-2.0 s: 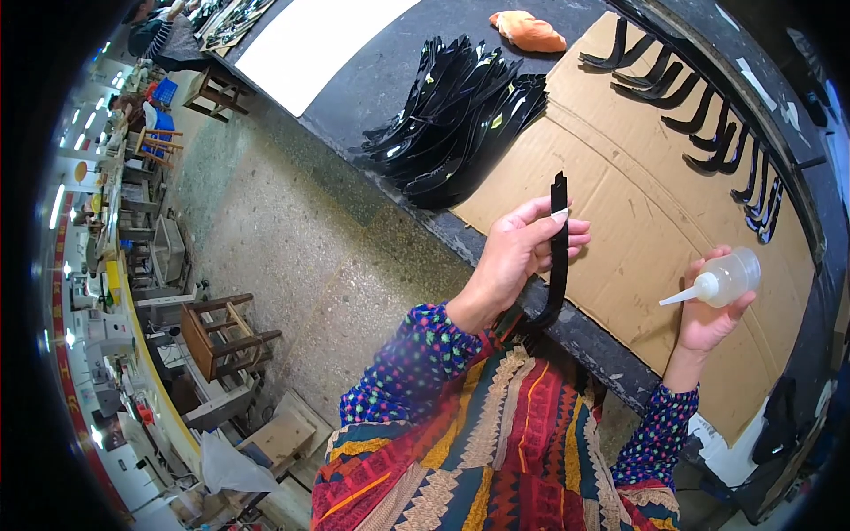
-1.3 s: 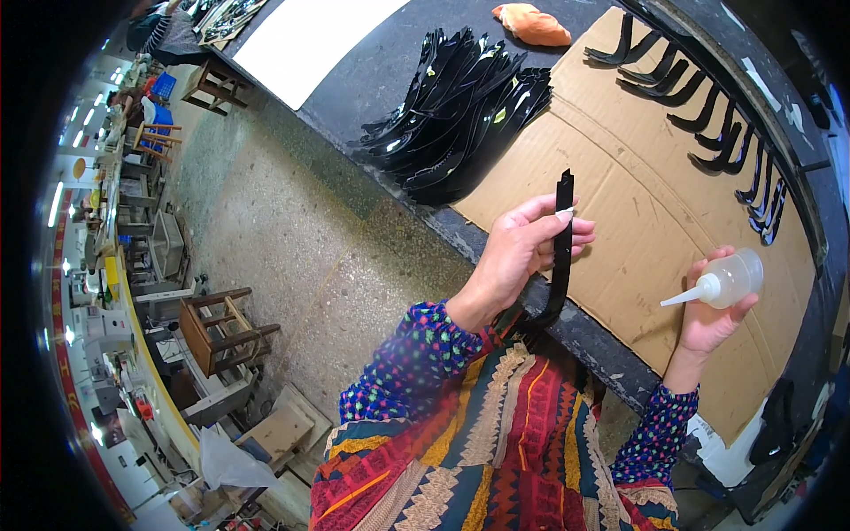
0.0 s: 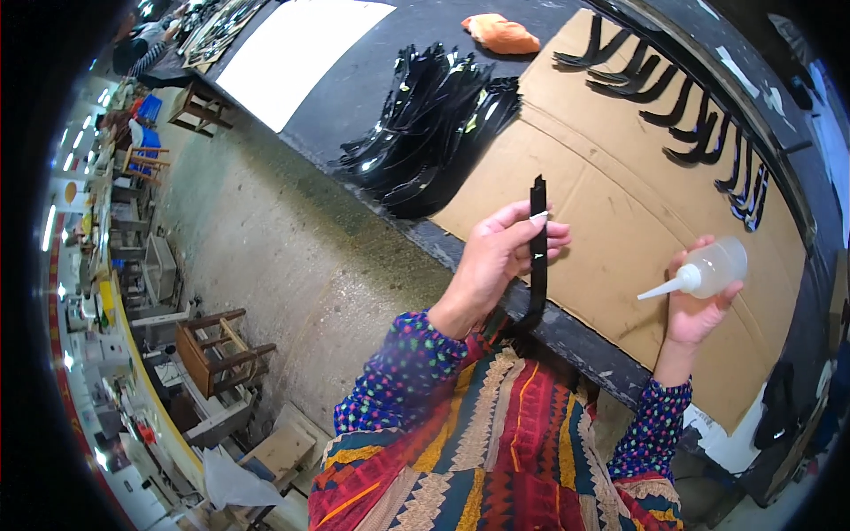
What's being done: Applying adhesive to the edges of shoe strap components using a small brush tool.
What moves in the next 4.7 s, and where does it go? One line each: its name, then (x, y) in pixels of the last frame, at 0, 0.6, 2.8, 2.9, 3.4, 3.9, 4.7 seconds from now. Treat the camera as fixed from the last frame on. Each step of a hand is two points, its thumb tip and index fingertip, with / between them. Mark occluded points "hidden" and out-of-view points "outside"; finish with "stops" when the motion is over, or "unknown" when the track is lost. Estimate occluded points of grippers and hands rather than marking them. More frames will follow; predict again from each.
curved black shoe strap: (539, 262) (570, 277) (623, 231) stops
translucent glue squeeze bottle: (711, 268) (740, 286) (790, 292) (785, 288) (786, 289) (793, 295) (785, 287)
left hand: (536, 216)/(549, 207) (572, 283)/(581, 277) outside outside outside outside outside
right hand: (740, 291)/(721, 241) (769, 324)/(753, 248) (788, 310)/(769, 269) (785, 308)/(766, 268) (781, 300)/(766, 268) (780, 298)/(765, 270) (768, 289)/(755, 263)

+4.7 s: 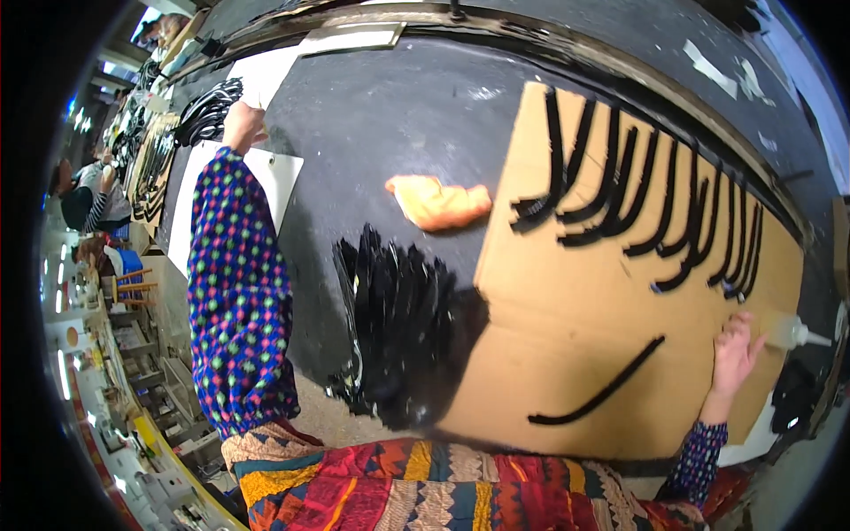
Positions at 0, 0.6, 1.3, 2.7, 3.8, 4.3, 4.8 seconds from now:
curved black shoe strap: (604, 393) (604, 393) (604, 393) (594, 414) (596, 428) stops
yellow and white template strip: hidden (617, 431) (629, 403) (637, 379) (598, 437) (613, 410) (602, 408)
thin gold stick tool: hidden (649, 402) (696, 377) (666, 385) (615, 419) (623, 429) (642, 407)
left hand: (262, 110)/(260, 115) (619, 434)/(615, 425) (616, 416)/(631, 401) (612, 436)/(624, 421) (600, 448)/(599, 435) (586, 435)/(592, 420) (581, 430)/(585, 412)
right hand: (763, 335)/(749, 313) (661, 418)/(674, 386) (685, 388)/(680, 375) (656, 383)/(657, 367) (599, 442)/(601, 433) (616, 414)/(619, 410) (619, 413)/(617, 407)

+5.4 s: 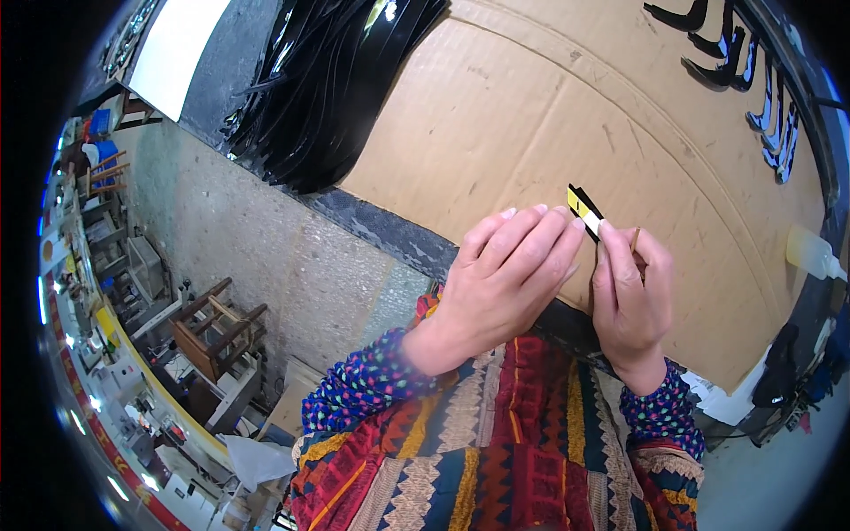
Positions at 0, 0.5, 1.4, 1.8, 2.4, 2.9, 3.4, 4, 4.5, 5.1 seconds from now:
left hand: (555, 263)/(578, 227) (552, 260)/(575, 230) (556, 264)/(574, 225) (554, 273)/(576, 226) (551, 279)/(576, 225) (556, 281)/(575, 216) unknown

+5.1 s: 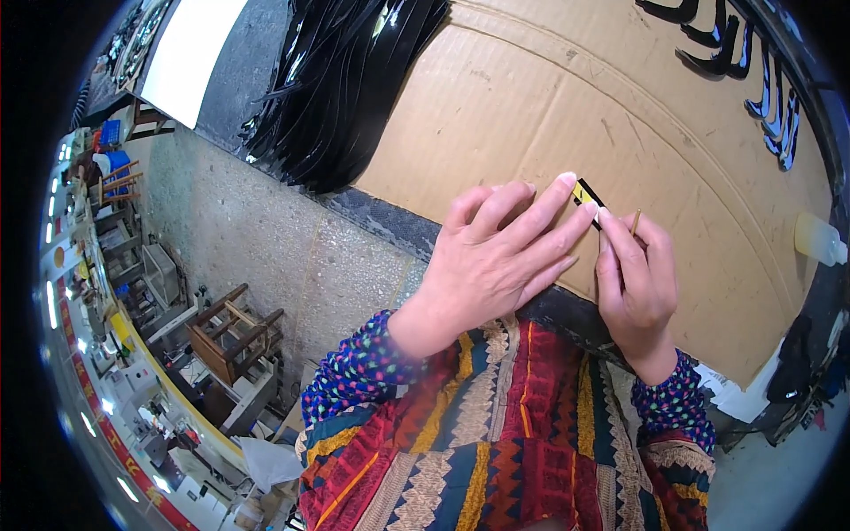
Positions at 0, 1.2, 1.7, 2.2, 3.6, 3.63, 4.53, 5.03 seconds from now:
curved black shoe strap: (598, 224) (598, 224) (598, 224) (598, 224) (598, 224) (598, 224) (598, 224) (618, 240)
yellow and white template strip: (592, 207) (608, 223) (608, 223) (608, 223) (608, 223) (608, 223) (621, 194) (633, 192)
thin gold stick tool: (635, 227) (680, 217) (664, 226) (658, 190) (644, 216) (644, 216) (644, 228) (626, 243)
right hand: (609, 242)/(608, 212) (697, 172)/(667, 164) (714, 158)/(670, 205) (673, 169)/(650, 180) (616, 205)/(611, 199) (615, 206)/(610, 199) (627, 218)/(633, 205) (609, 233)/(617, 217)

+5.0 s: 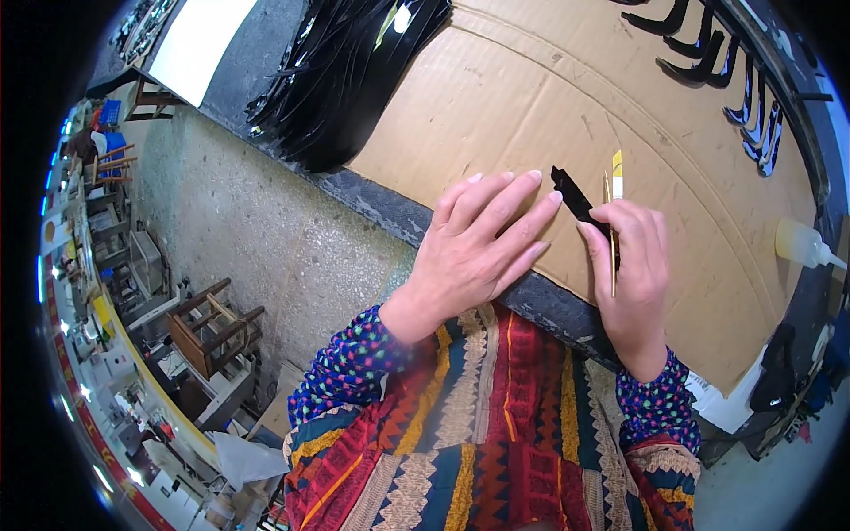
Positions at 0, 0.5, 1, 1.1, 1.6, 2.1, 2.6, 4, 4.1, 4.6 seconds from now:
curved black shoe strap: (602, 232) (621, 241) (591, 277) (588, 279) (586, 276) (585, 269) (677, 247) (722, 254) stops
yellow and white template strip: (618, 189) (610, 183) (608, 206) (608, 204) (605, 198) (606, 197) (614, 216) (617, 187) (616, 186) (611, 196)
thin gold stick tool: (610, 236) (667, 225) (651, 268) (651, 272) (645, 268) (643, 261) (714, 213) (637, 218) (637, 219) (632, 228)
curved black shoe strap: hidden hidden hidden hidden hidden hidden hidden outside outside (570, 194)
left hand: (535, 244)/(553, 199) (558, 204)/(568, 175) (576, 213)/(596, 222) (573, 212)/(596, 224) (571, 207)/(593, 217) (571, 200)/(595, 214) (526, 157)/(542, 155) outside outside (568, 183)/(565, 158)
right hand: (594, 227)/(602, 209) (627, 201)/(648, 193) (603, 277)/(640, 238) (603, 274)/(640, 242) (603, 268)/(632, 234) (603, 259)/(632, 226) (689, 242)/(712, 221) (628, 210)/(637, 202) (628, 209)/(636, 201) (623, 206)/(631, 197)

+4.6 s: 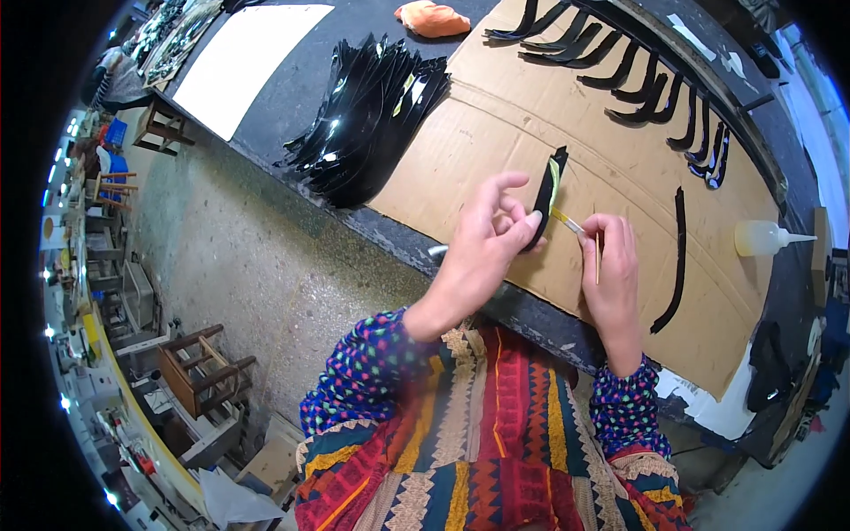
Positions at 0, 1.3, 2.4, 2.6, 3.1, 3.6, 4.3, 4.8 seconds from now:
yellow and white template strip: (575, 227) (584, 236) (567, 216) (573, 223) (552, 237) (559, 235) (549, 234) (583, 226)
thin gold stick tool: (596, 252) (616, 260) (599, 247) (607, 246) (576, 260) (586, 256) (567, 259) (606, 258)
curved black shoe strap: (538, 223) (579, 274) (555, 265) (555, 265) (555, 265) (555, 265) (546, 262) (578, 281)
left hand: (536, 215)/(534, 197) (575, 276)/(574, 285) (525, 271)/(538, 235) (522, 270)/(540, 236) (517, 275)/(535, 239) (513, 276)/(536, 240) (397, 123)/(382, 105) (413, 109)/(403, 115)
right hand: (587, 235)/(592, 226) (589, 252)/(605, 237) (577, 232)/(586, 222) (586, 242)/(595, 230) (560, 253)/(566, 241) (569, 252)/(573, 237) (553, 250)/(560, 235) (586, 239)/(592, 232)

